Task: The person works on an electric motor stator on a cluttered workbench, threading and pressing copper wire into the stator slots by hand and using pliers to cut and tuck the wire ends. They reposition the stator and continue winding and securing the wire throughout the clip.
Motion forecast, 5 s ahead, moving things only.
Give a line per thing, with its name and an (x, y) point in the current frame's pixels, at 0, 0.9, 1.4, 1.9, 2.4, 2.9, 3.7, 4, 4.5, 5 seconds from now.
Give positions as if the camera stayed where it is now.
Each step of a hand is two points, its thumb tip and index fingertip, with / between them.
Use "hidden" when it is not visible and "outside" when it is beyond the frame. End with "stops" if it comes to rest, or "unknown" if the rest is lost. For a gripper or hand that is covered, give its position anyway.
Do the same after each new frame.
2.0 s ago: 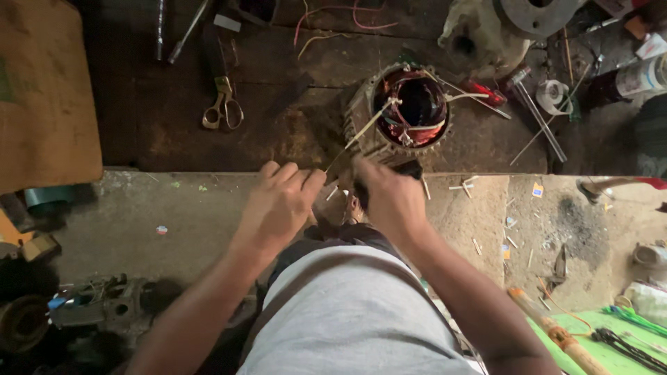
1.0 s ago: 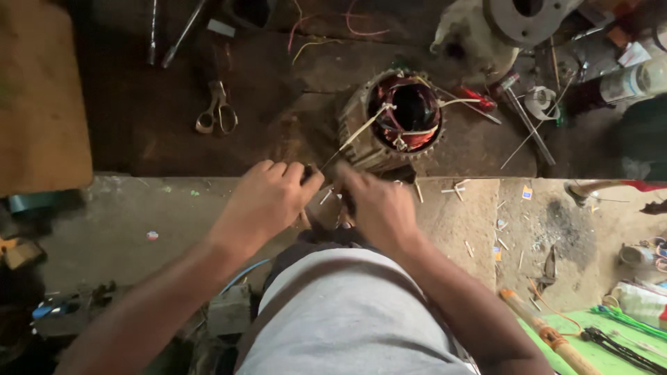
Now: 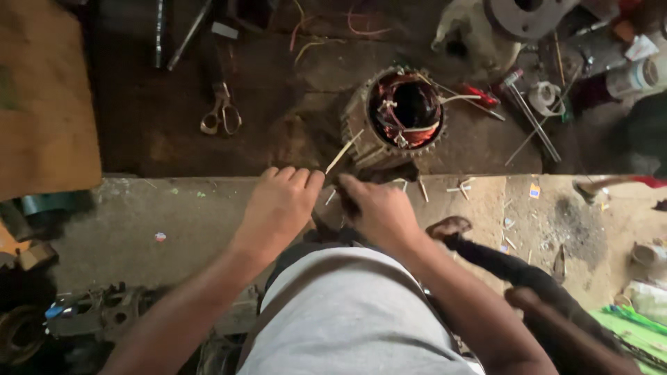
motor stator with copper windings: (397, 115) (397, 115) (397, 115) (397, 115) (397, 115) (397, 115) (397, 115) (397, 115) (397, 115) (416, 115)
dark flat scraping blade: (347, 200) (353, 192) (368, 173) (352, 179) (357, 183) (390, 148) (346, 184) (397, 153) (480, 104) (485, 102)
white-sleeved copper lead wire: (343, 152) (355, 136) (359, 140) (357, 134) (356, 134) (350, 126) (357, 134) (405, 37) stops
left hand: (311, 194)/(315, 188) (306, 193)/(315, 179) (334, 187)/(335, 188) (302, 185)/(316, 172) (307, 202)/(321, 175) (324, 170)/(322, 163) (311, 187)/(313, 180) (301, 190)/(299, 173) (426, 173)/(383, 138) (443, 130)/(389, 108)
right hand: (357, 201)/(344, 170) (352, 200)/(353, 173) (368, 184)/(365, 162) (349, 201)/(351, 166) (348, 202)/(348, 184) (387, 166)/(394, 157) (350, 190)/(344, 176) (380, 202)/(378, 185) (467, 94)/(454, 98) (454, 24)/(429, 42)

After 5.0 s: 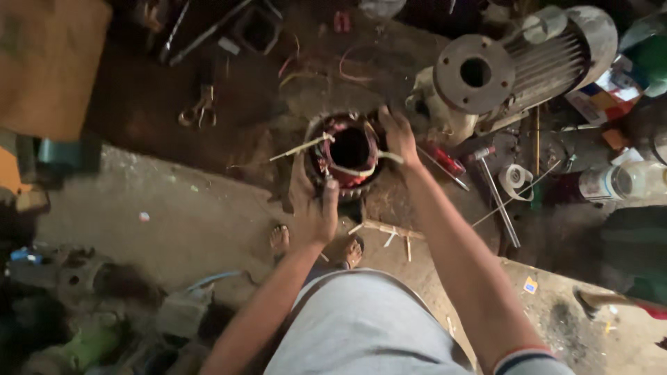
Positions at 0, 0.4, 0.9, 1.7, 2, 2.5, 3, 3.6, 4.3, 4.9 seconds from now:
motor stator with copper windings: (345, 155) (345, 142) (341, 138) stops
dark flat scraping blade: (409, 160) (408, 158) (439, 246) (378, 205) (335, 213) (340, 224) (344, 210) (339, 207) (347, 185) (353, 196)
white-sleeved copper lead wire: (391, 156) (391, 156) (391, 156) (391, 156) (330, 173) (332, 174) (333, 170) stops
left hand: (338, 169)/(301, 137) (331, 82)/(346, 73) (303, 210)/(303, 208) (306, 173)/(303, 134) (277, 235)/(289, 211) (297, 240)/(302, 230) (293, 243)/(297, 235) (284, 231)/(285, 222) (301, 240)/(303, 222) (290, 242)/(281, 224)
right hand: (368, 75)/(358, 89) (403, 137)/(400, 126) (432, 244)/(435, 224) (374, 219)/(381, 209) (333, 218)/(334, 200) (337, 219)/(333, 206) (334, 214)/(334, 205) (328, 213)/(327, 204) (344, 207)/(345, 194) (339, 203)/(340, 189)

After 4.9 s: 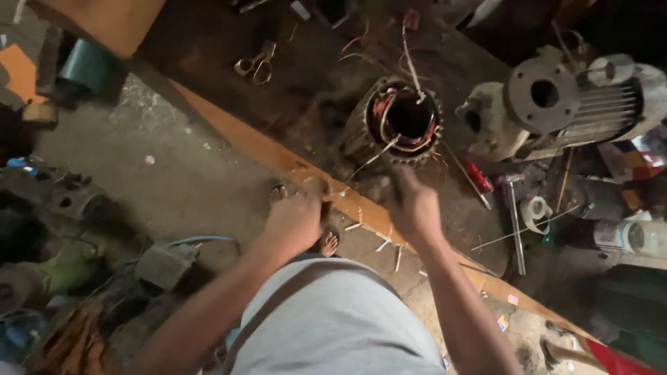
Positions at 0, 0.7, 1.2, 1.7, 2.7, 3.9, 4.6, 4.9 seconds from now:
dark flat scraping blade: (395, 182) (351, 206) (363, 214) (350, 214) (363, 185) (357, 196) (347, 208) (348, 207)
left hand: (318, 212)/(314, 193) (311, 204)/(325, 183) (308, 202)/(324, 184) (314, 205)/(329, 189) (309, 203)/(327, 183) (313, 200)/(332, 184) (316, 201)/(330, 182) (326, 202)/(338, 184)
right hand: (380, 185)/(383, 173) (359, 199)/(355, 179) (369, 206)/(366, 192) (361, 203)/(355, 190) (360, 194)/(360, 187) (360, 193)/(358, 170) (353, 193)/(354, 187) (356, 196)/(353, 183)

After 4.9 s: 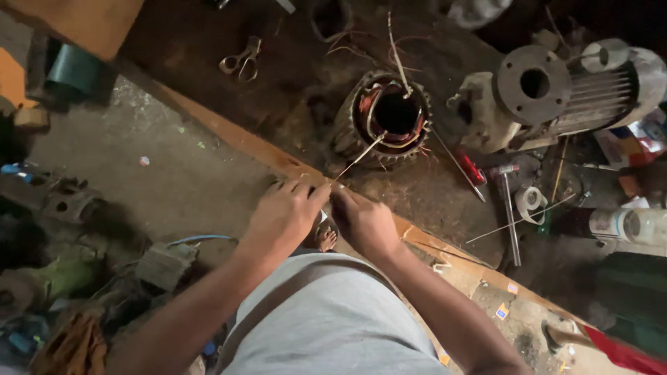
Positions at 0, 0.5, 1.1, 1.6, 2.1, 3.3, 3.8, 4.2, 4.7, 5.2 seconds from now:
dark flat scraping blade: (338, 206) (382, 174) (344, 209) (373, 184) (339, 213) (347, 202) (347, 207) (355, 184) (340, 198) (352, 190)
left hand: (313, 203)/(325, 184) (316, 186)/(315, 174) (306, 203)/(323, 180) (336, 197)/(343, 196) (305, 199)/(325, 178) (310, 196)/(325, 183) (308, 206)/(320, 187) (304, 202)/(322, 180) (322, 207)/(318, 200) (302, 195)/(321, 178)
right hand: (345, 195)/(341, 182) (370, 183)/(374, 174) (352, 195)/(350, 186) (370, 183)/(372, 168) (357, 202)/(345, 180) (366, 191)/(360, 179) (351, 190)/(351, 179) (342, 188)/(342, 183) (347, 202)/(343, 182) (354, 187)/(354, 174)

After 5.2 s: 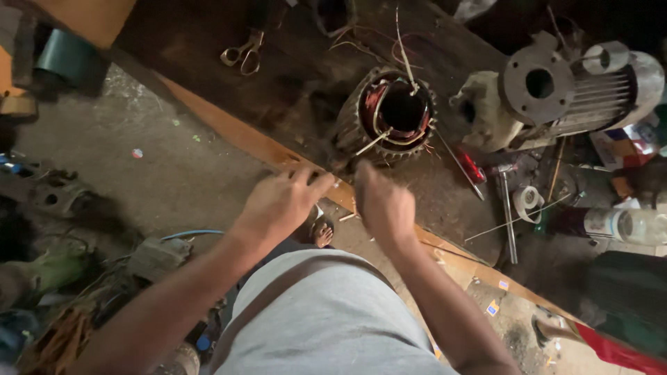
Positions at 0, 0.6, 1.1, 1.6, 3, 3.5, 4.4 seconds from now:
dark flat scraping blade: (356, 187) (337, 205) (346, 201) (347, 202) (344, 202) (329, 206) (327, 208)
left hand: (308, 192)/(327, 175) (309, 190)/(320, 174) (319, 197)/(325, 185) (311, 193)/(330, 180) (309, 187)/(330, 176) (317, 187)/(326, 172) (303, 195)/(312, 183)
right hand: (359, 184)/(359, 171) (344, 190)/(346, 180) (354, 192)/(354, 184) (359, 183)/(364, 181) (365, 186)/(358, 167) (341, 199)/(342, 178) (336, 199)/(338, 188)

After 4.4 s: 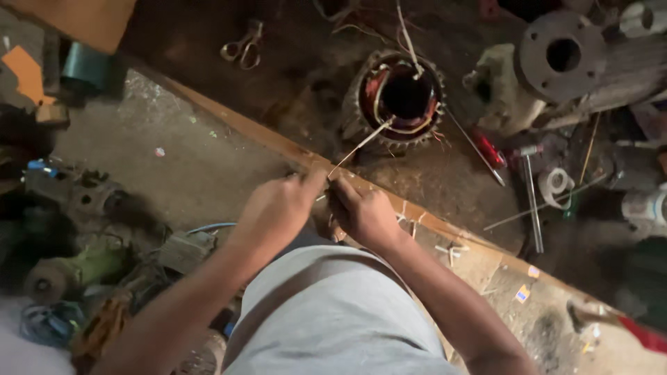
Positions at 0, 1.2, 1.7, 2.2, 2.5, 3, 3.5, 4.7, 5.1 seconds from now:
motor stator with copper windings: (396, 101) (391, 111) (383, 109) (373, 109) stops
dark flat scraping blade: (336, 202) (460, 191) stops
white-sleeved copper lead wire: (409, 42) (409, 42) (409, 42) (329, 98) (361, 87) hidden hidden hidden hidden
white-sleeved copper lead wire: (366, 141) (487, 110) (487, 110) (487, 110) (496, 83) (391, 52) hidden (458, 51) (479, 47)
left hand: (305, 192)/(314, 179) (425, 29)/(441, 51) (360, 71)/(364, 77) (311, 108)/(294, 77) (345, 118)/(354, 99) (388, 139)/(397, 122) (392, 136)/(402, 124) (393, 143)/(402, 138) (393, 145)/(401, 138)
right hand: (341, 193)/(344, 182) (399, 176)/(427, 154) (448, 70)/(416, 65) (439, 141)/(443, 141) (425, 169)/(418, 152) (379, 160)/(378, 153) (354, 153)/(356, 154) (360, 167)/(393, 144) (388, 162)/(395, 161)

